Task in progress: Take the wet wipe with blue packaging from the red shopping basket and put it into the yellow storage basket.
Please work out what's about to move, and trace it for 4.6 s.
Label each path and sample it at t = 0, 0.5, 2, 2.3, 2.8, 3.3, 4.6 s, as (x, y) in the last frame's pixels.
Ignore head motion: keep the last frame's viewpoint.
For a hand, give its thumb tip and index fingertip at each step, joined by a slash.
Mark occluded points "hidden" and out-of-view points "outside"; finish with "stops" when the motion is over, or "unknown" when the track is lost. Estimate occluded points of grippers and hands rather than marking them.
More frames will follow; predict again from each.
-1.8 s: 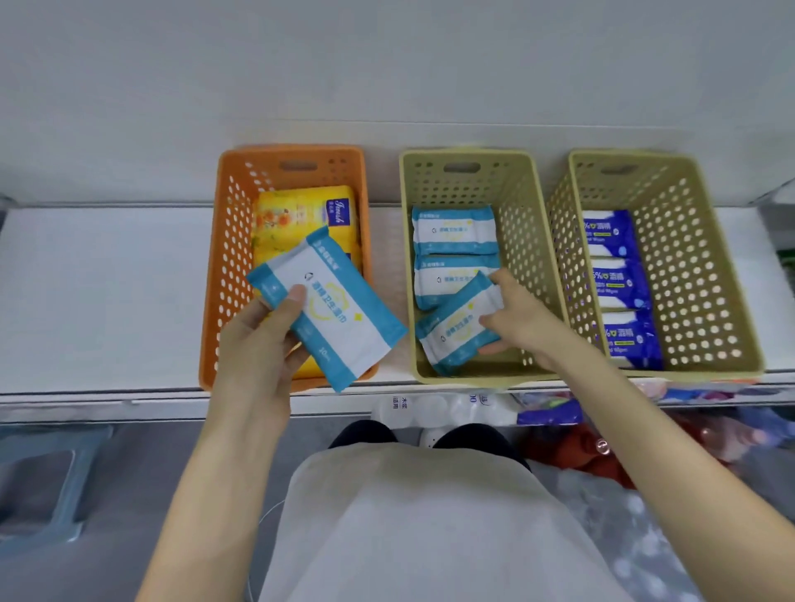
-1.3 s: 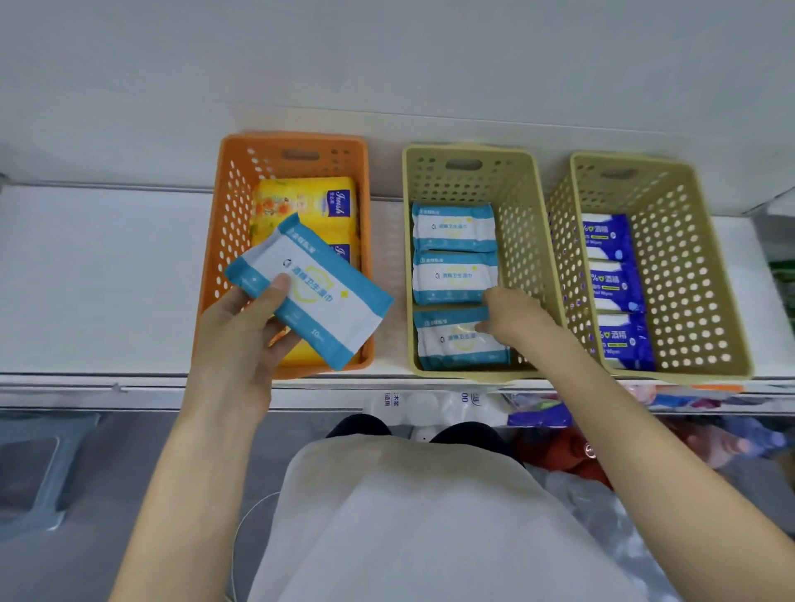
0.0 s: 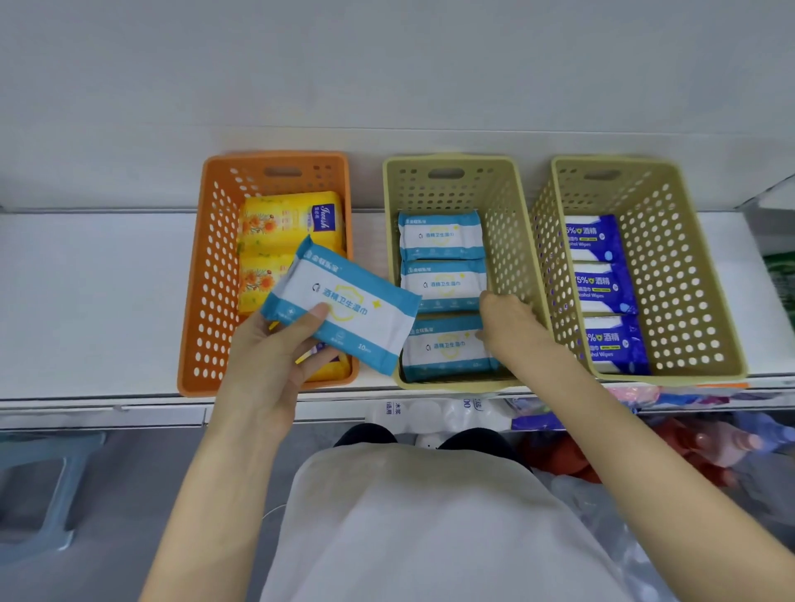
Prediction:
blue and white wet wipe pack: (342, 304) (403, 290) (439, 232) (432, 237) stops
left hand: (322, 303)/(308, 279) (373, 291)/(370, 279) (382, 306)/(343, 258) (253, 357)/(252, 351) (107, 534)/(108, 485) outside outside
right hand: (487, 330)/(487, 309) (429, 300)/(424, 286) (462, 247)/(470, 250) (434, 229)/(437, 236) (145, 412)/(131, 383) outside outside

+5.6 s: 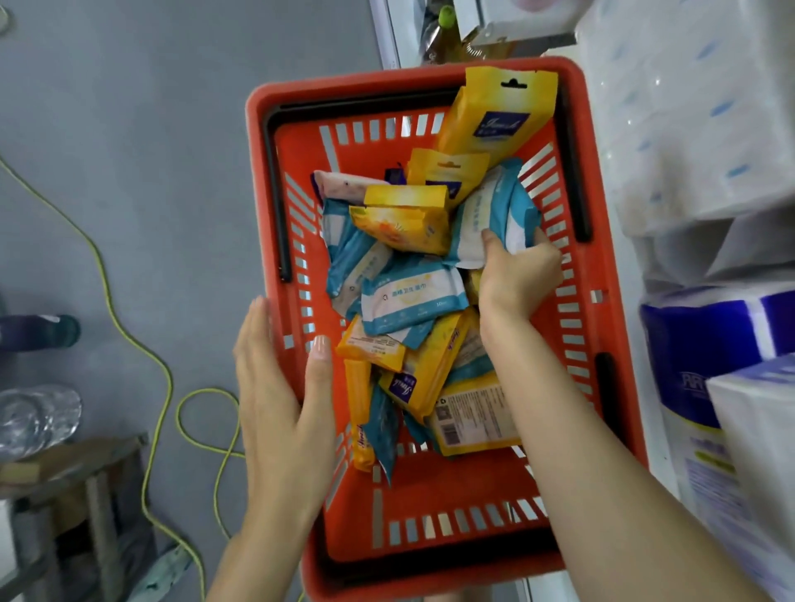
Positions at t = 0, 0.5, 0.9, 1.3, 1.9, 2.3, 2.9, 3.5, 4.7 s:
blue and white wet wipe pack: (522, 220) (561, 273) (640, 328) hidden hidden hidden hidden hidden hidden
blue and white wet wipe pack: (481, 216) (496, 259) (491, 296) hidden hidden hidden hidden hidden hidden
left hand: (316, 342)/(267, 291) (472, 273)/(472, 281) (494, 291)/(496, 268) unknown
right hand: (490, 224)/(516, 217) (518, 283)/(541, 269) (620, 344)/(615, 323) unknown

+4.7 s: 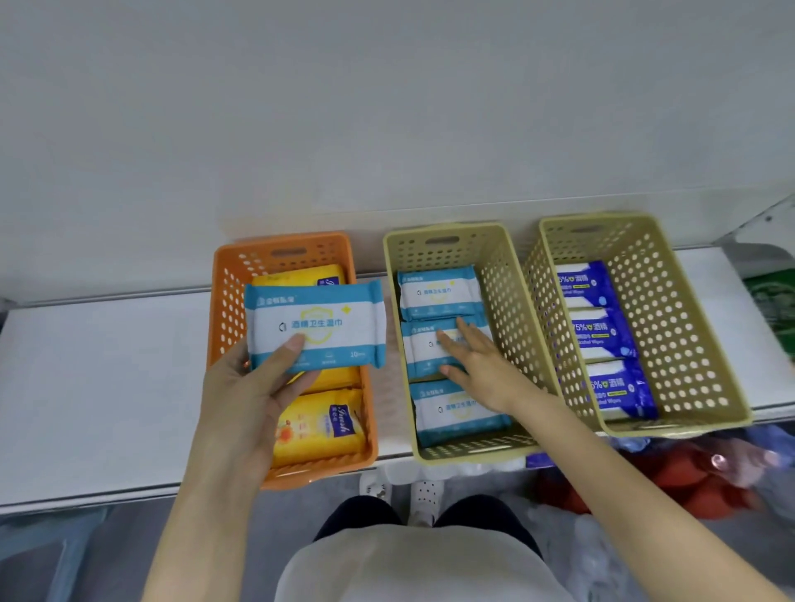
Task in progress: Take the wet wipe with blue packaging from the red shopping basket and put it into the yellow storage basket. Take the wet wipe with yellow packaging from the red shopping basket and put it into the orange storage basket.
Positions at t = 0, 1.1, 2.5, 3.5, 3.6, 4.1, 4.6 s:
blue and white wet wipe pack: (316, 325) (359, 360) (457, 410) hidden hidden hidden hidden
left hand: (299, 337)/(289, 317) (346, 369)/(333, 350) (422, 395)/(369, 344) outside outside outside outside
right hand: (441, 365)/(440, 326) (447, 359)/(443, 317) (448, 397)/(444, 379) outside outside outside outside

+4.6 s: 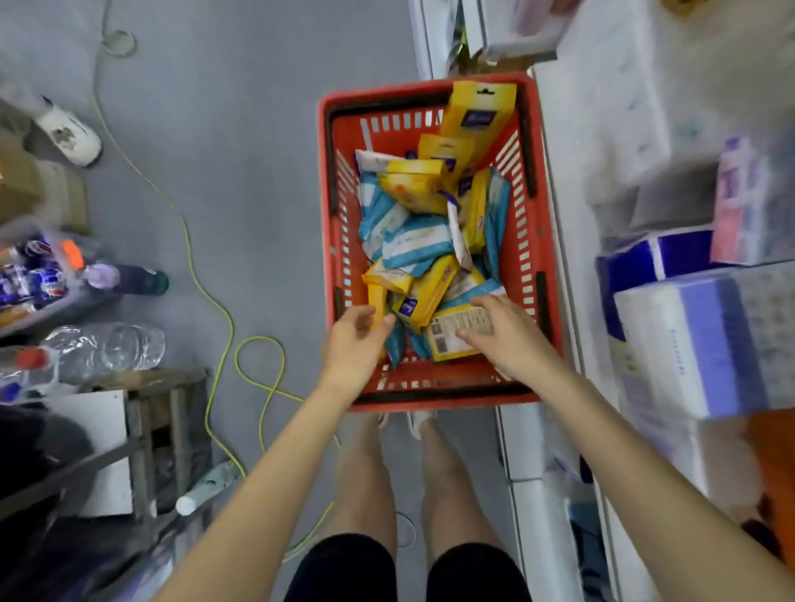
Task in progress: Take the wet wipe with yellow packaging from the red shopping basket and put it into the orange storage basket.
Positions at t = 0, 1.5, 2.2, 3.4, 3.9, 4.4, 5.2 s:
yellow wet wipe pack: (461, 330) (599, 346) hidden hidden hidden outside outside
yellow wet wipe pack: (426, 290) (466, 252) hidden hidden hidden hidden hidden
left hand: (391, 316)/(380, 311) (469, 265)/(472, 278) unknown
right hand: (457, 327)/(470, 297) (602, 362)/(578, 311) unknown

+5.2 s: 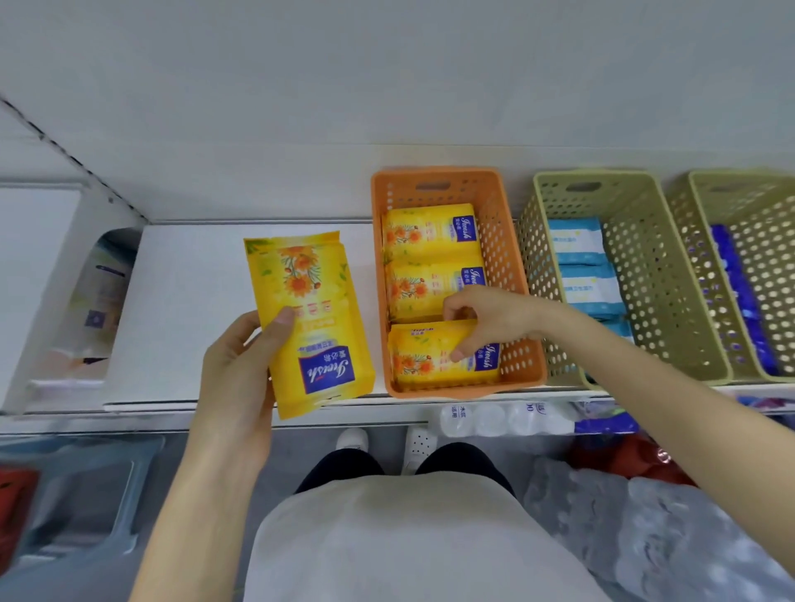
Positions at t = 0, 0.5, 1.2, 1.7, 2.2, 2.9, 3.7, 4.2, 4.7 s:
yellow wet wipe pack: (309, 323) (309, 337) (341, 323) (406, 275) (416, 244) (430, 220) stops
left hand: (288, 308)/(294, 300) (288, 323)/(295, 318) (328, 315)/(331, 307) (368, 245)/(363, 236) (387, 238)/(382, 238) (410, 243)/(376, 204) (399, 231)/(372, 202) (398, 229)/(384, 212) (359, 267)/(350, 246)
right hand: (447, 357)/(444, 331) (441, 331)/(449, 322) (452, 301)/(453, 297) (445, 307)/(429, 276) (459, 250)/(461, 244) (455, 212)/(461, 218) (449, 231)/(472, 196) (467, 236)/(468, 194) (437, 238)/(460, 205)

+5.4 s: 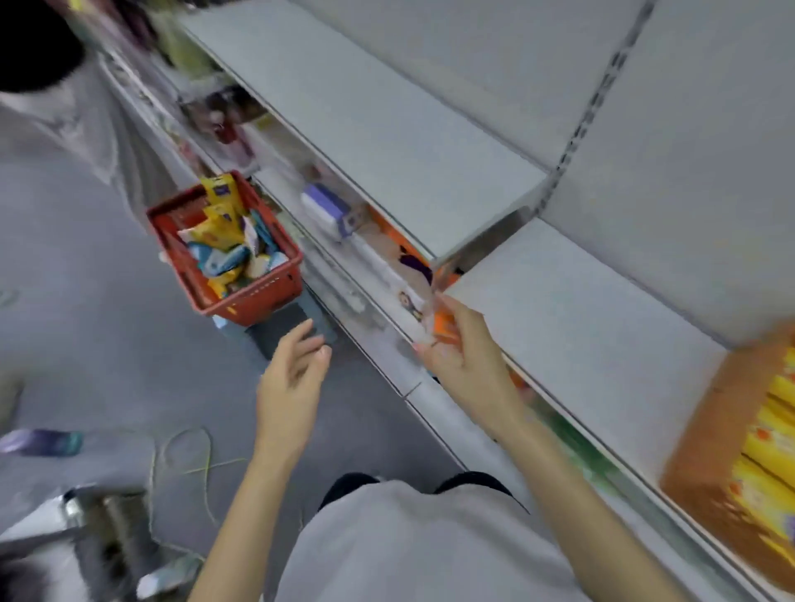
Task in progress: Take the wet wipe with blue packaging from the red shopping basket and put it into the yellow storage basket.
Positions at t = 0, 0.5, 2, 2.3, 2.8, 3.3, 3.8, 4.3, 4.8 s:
blue and white wet wipe pack: hidden (186, 246) (256, 269) (248, 269) (181, 230) (175, 236) (127, 164) (181, 89) outside
blue and white wet wipe pack: hidden hidden (245, 289) (245, 289) (249, 282) (252, 253) (222, 183) (325, 156) outside
blue and white wet wipe pack: hidden (140, 236) (228, 249) (227, 252) (219, 243) (219, 243) hidden hidden hidden
left hand: (324, 351)/(317, 322) (159, 398)/(144, 386) (231, 257)/(221, 257) (230, 255)/(215, 257) (188, 243)/(188, 246) (169, 251)/(179, 250) (158, 193)/(159, 173) (233, 131)/(263, 116) outside
right hand: (413, 343)/(428, 299) (232, 309)/(234, 275) (265, 277)/(280, 280) (262, 284)/(268, 287) (254, 275)/(259, 276) (257, 252)/(256, 249) (223, 197)/(232, 174) (363, 182)/(369, 146) outside

